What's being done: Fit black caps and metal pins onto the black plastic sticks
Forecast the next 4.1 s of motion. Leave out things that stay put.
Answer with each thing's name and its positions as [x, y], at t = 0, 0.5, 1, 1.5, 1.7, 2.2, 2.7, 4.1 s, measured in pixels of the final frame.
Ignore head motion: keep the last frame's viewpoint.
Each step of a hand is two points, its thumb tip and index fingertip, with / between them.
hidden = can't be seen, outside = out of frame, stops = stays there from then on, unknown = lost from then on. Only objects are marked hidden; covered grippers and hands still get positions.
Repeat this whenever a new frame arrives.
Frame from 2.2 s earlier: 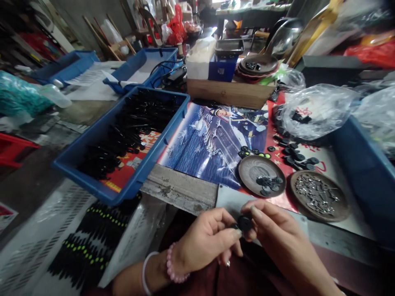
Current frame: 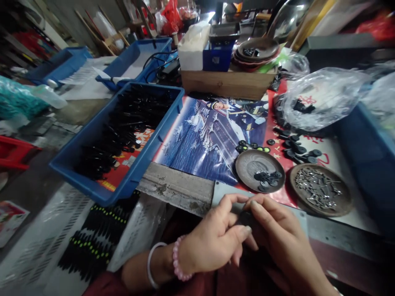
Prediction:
black plastic stick: hidden [237, 207] hidden hidden hidden hidden [237, 217] [234, 220]
black round cap with stem: [244, 219] [245, 202] [246, 200] [248, 205] [247, 206] [250, 205] [250, 208] [245, 216]
left hand: [253, 228]/[251, 205] [252, 207]/[243, 190] [252, 205]/[245, 193] [257, 213]/[249, 199] [257, 213]/[248, 200] [259, 210]/[249, 202] [244, 217]/[248, 208] [251, 222]/[248, 223]
right hand: [249, 202]/[245, 211] [293, 196]/[283, 199] unknown

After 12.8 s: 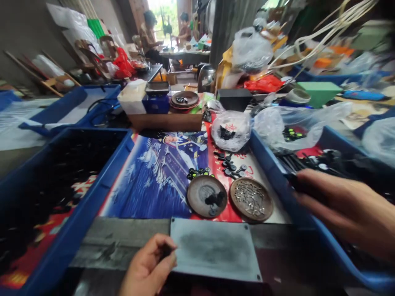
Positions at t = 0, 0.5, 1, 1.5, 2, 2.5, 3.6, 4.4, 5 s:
black plastic stick: [297, 183] [196, 257] [181, 262] [168, 258] [164, 257] [173, 262] [172, 261] [177, 266] [181, 270]
small dark round disc: hidden hidden hidden [211, 215] [207, 229] hidden hidden hidden [184, 270]
right hand: [290, 193]/[288, 193] [185, 282]/[205, 282] [171, 295]/[194, 292] [215, 219]/[212, 213] [208, 229]/[207, 232] [187, 258]/[175, 261] [185, 262]/[182, 269] [187, 258]/[181, 263] [186, 270]/[180, 268]

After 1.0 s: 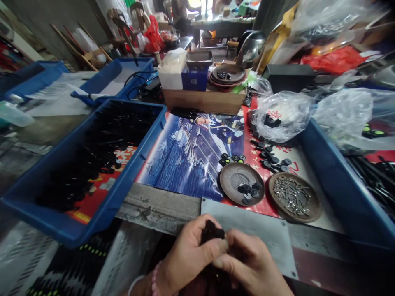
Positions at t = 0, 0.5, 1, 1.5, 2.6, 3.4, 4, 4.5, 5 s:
black plastic stick: [216, 235] [203, 228] [198, 226] [206, 233] [207, 232] [213, 238] [218, 242] [214, 247] [203, 246]
small dark round disc: hidden [245, 200] [245, 213] hidden hidden hidden [221, 243] [218, 247] hidden
left hand: [227, 241]/[219, 240] [209, 227]/[204, 235] [216, 238]/[208, 235] [222, 244]/[214, 241] [214, 232]/[218, 234] [220, 237]/[214, 240] [225, 244]/[218, 247] [223, 249]/[219, 251] [208, 248]/[205, 252]
right hand: [209, 260]/[226, 263] [251, 206]/[246, 199] [247, 213]/[244, 216] [225, 233]/[213, 233] [222, 236]/[219, 241] [223, 233]/[217, 236] [224, 244]/[217, 240] [216, 246]/[211, 250] [250, 143]/[255, 151]

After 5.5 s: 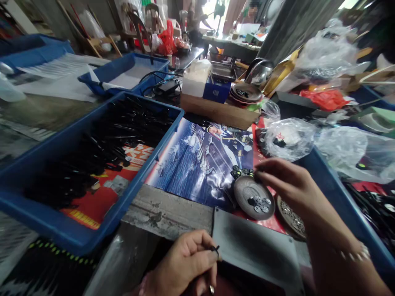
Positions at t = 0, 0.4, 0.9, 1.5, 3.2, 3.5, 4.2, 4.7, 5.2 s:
black plastic stick: [214, 249] [234, 256] [248, 263] [242, 258] hidden hidden hidden hidden hidden
black round cap with stem: [257, 175] [242, 247] [263, 254] [252, 255] [230, 233] [238, 236] [233, 236] [249, 249] [250, 248]
left hand: [220, 251]/[215, 258] [246, 260]/[238, 262] [260, 267]/[253, 272] [255, 260]/[246, 252] [239, 240]/[228, 225] [247, 244]/[237, 230] [237, 241]/[230, 228] [257, 259]/[244, 229] [256, 261]/[248, 230]
right hand: [255, 173]/[254, 171] [244, 229]/[238, 230] [269, 240]/[256, 237] [261, 248]/[255, 251] unknown

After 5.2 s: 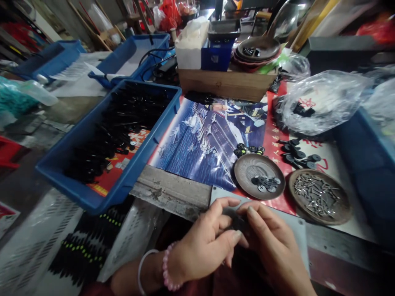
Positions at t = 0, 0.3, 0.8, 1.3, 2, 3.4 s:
black round cap with stem: [238, 222] [237, 219] [230, 212] [239, 221] stops
left hand: [243, 234]/[241, 206] [242, 228]/[238, 207] [234, 220]/[234, 207] [246, 230]/[238, 219] [234, 235]/[243, 220] [237, 235]/[243, 227]
right hand: [247, 208]/[239, 215] [310, 194]/[308, 186] [312, 195]/[314, 194] unknown

